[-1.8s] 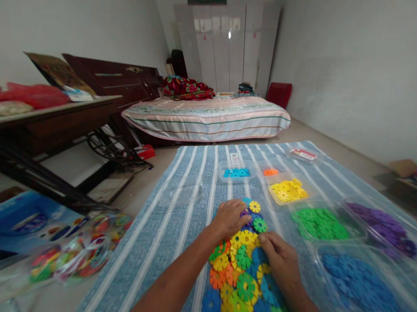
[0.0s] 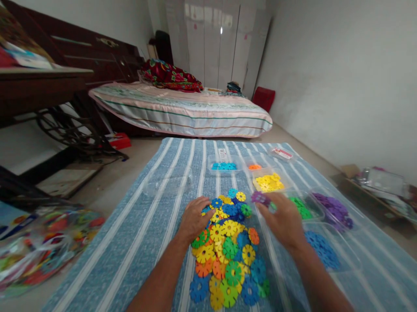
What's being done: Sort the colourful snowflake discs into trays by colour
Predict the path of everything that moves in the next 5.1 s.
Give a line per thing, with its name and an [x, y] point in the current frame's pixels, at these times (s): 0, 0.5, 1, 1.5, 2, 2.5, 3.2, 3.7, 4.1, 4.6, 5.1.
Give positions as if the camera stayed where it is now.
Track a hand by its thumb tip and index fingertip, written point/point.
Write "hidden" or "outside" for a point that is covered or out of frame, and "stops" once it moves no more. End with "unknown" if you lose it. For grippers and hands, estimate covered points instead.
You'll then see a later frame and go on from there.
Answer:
purple snowflake disc: [259, 198] [319, 202] hidden hidden hidden hidden hidden hidden hidden hidden hidden
yellow snowflake disc: hidden [230, 229] [230, 228] [245, 208] [254, 198] hidden hidden hidden hidden hidden hidden
yellow snowflake disc: hidden hidden hidden hidden hidden hidden hidden hidden [234, 230] [241, 226] [262, 186]
right hand: [259, 204]/[262, 198] [306, 198]/[311, 198] [230, 232]/[230, 227] [246, 205]/[246, 214] [253, 190]/[259, 204] [239, 224]/[237, 225] [246, 225]/[247, 232] [251, 212]/[248, 210] [237, 237]/[232, 235] [244, 220]/[245, 225] [263, 181]/[265, 183]

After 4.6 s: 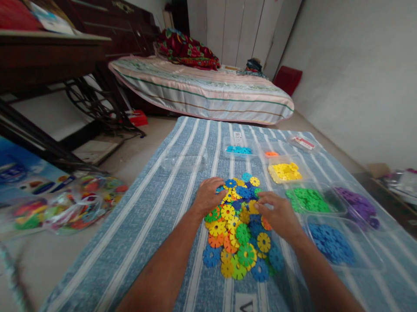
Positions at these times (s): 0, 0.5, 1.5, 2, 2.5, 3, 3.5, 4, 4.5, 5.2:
yellow snowflake disc: [253, 207] [279, 171] hidden hidden hidden hidden hidden hidden hidden hidden
right hand: [257, 202]/[257, 207] [282, 166]/[283, 169] [269, 225]/[266, 220] [270, 223]/[275, 230] [284, 147]/[286, 150] [281, 183]/[280, 189] [283, 156]/[280, 155] [280, 154]/[281, 157] [281, 157]/[278, 154] [238, 209]/[237, 206]

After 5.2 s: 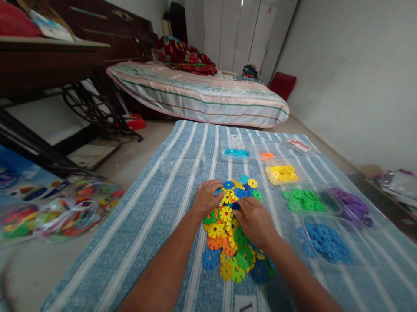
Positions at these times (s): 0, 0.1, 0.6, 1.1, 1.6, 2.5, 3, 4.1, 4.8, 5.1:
clear plastic tray: [182, 166] [182, 166] [182, 166] [182, 168] [185, 190] [185, 185] stops
dark blue snowflake disc: hidden hidden hidden hidden hidden [225, 192] [187, 184] stops
yellow snowflake disc: hidden hidden hidden hidden hidden hidden [224, 213] [235, 206] [279, 173] hidden
left hand: [223, 192]/[225, 188] [223, 192]/[224, 189] [205, 179]/[207, 174] [183, 178]/[183, 178] [202, 205]/[203, 194] [222, 191]/[224, 192] [183, 181]/[185, 182] [237, 211]/[236, 209] [278, 178]/[280, 177] [249, 185]/[250, 187]
right hand: [237, 211]/[235, 208] [236, 209]/[235, 206] [251, 204]/[251, 208] [260, 199]/[260, 203] [261, 199]/[261, 203] [266, 199]/[261, 204] [269, 194]/[265, 196] stops

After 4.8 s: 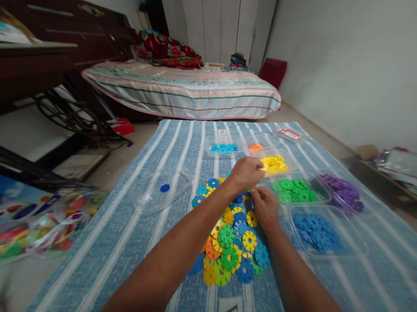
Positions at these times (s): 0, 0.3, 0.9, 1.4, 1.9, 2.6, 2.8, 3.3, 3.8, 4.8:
green snowflake disc: [249, 189] [249, 189] [251, 186] [241, 193] [201, 189] hidden hidden hidden hidden hidden
left hand: [262, 174]/[265, 171] [234, 183]/[235, 185] [250, 189]/[249, 186] [242, 191]/[238, 191] [203, 187]/[199, 187] [239, 185]/[242, 187] [220, 199]/[223, 200] [215, 211]/[222, 205] [215, 219]/[220, 211] [212, 214]/[218, 202]
right hand: [254, 190]/[251, 193] [255, 189]/[251, 191] [258, 188]/[255, 186] [257, 188]/[255, 187] [256, 190]/[253, 189] [255, 190]/[252, 189] stops

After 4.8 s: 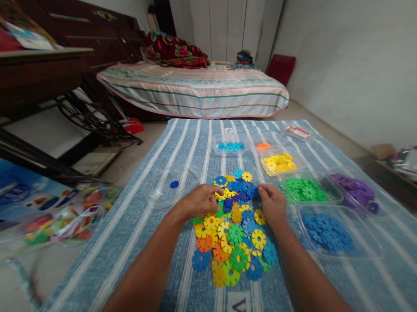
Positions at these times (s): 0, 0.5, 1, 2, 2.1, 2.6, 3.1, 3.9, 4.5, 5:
green snowflake disc: [219, 208] [262, 189] hidden hidden hidden hidden hidden hidden hidden hidden
green snowflake disc: [235, 234] [235, 234] [236, 235] [293, 189] hidden hidden hidden hidden hidden hidden
green snowflake disc: hidden hidden hidden [235, 236] [235, 236] [236, 235] [241, 225] hidden hidden hidden
left hand: [220, 209]/[225, 198] [259, 189]/[262, 185] [239, 223]/[235, 223] [291, 190]/[289, 189] [278, 194]/[277, 195] [232, 234]/[233, 231] [238, 225]/[235, 227] [223, 223]/[221, 226] [221, 234]/[221, 235] [223, 215]/[220, 217]

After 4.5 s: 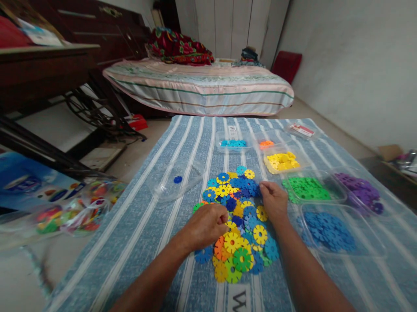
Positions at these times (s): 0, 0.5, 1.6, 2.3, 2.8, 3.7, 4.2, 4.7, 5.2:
yellow snowflake disc: hidden hidden hidden hidden hidden [266, 206] [258, 210] [235, 209] [260, 161]
orange snowflake disc: hidden hidden hidden hidden hidden [206, 220] [207, 220] [216, 212] hidden
left hand: [223, 228]/[223, 229] [224, 210]/[222, 212] [204, 193]/[206, 196] [204, 193]/[207, 195] [205, 192]/[206, 196] [203, 225]/[204, 221] [207, 222]/[206, 219] [212, 211]/[210, 214] [209, 199]/[208, 206]
right hand: [262, 186]/[259, 186] [258, 190]/[255, 187] [268, 170]/[268, 168] [200, 221]/[199, 206] [205, 217]/[199, 215] [257, 201]/[255, 200] [246, 204]/[244, 201] [222, 207]/[222, 212] [249, 158]/[250, 159]

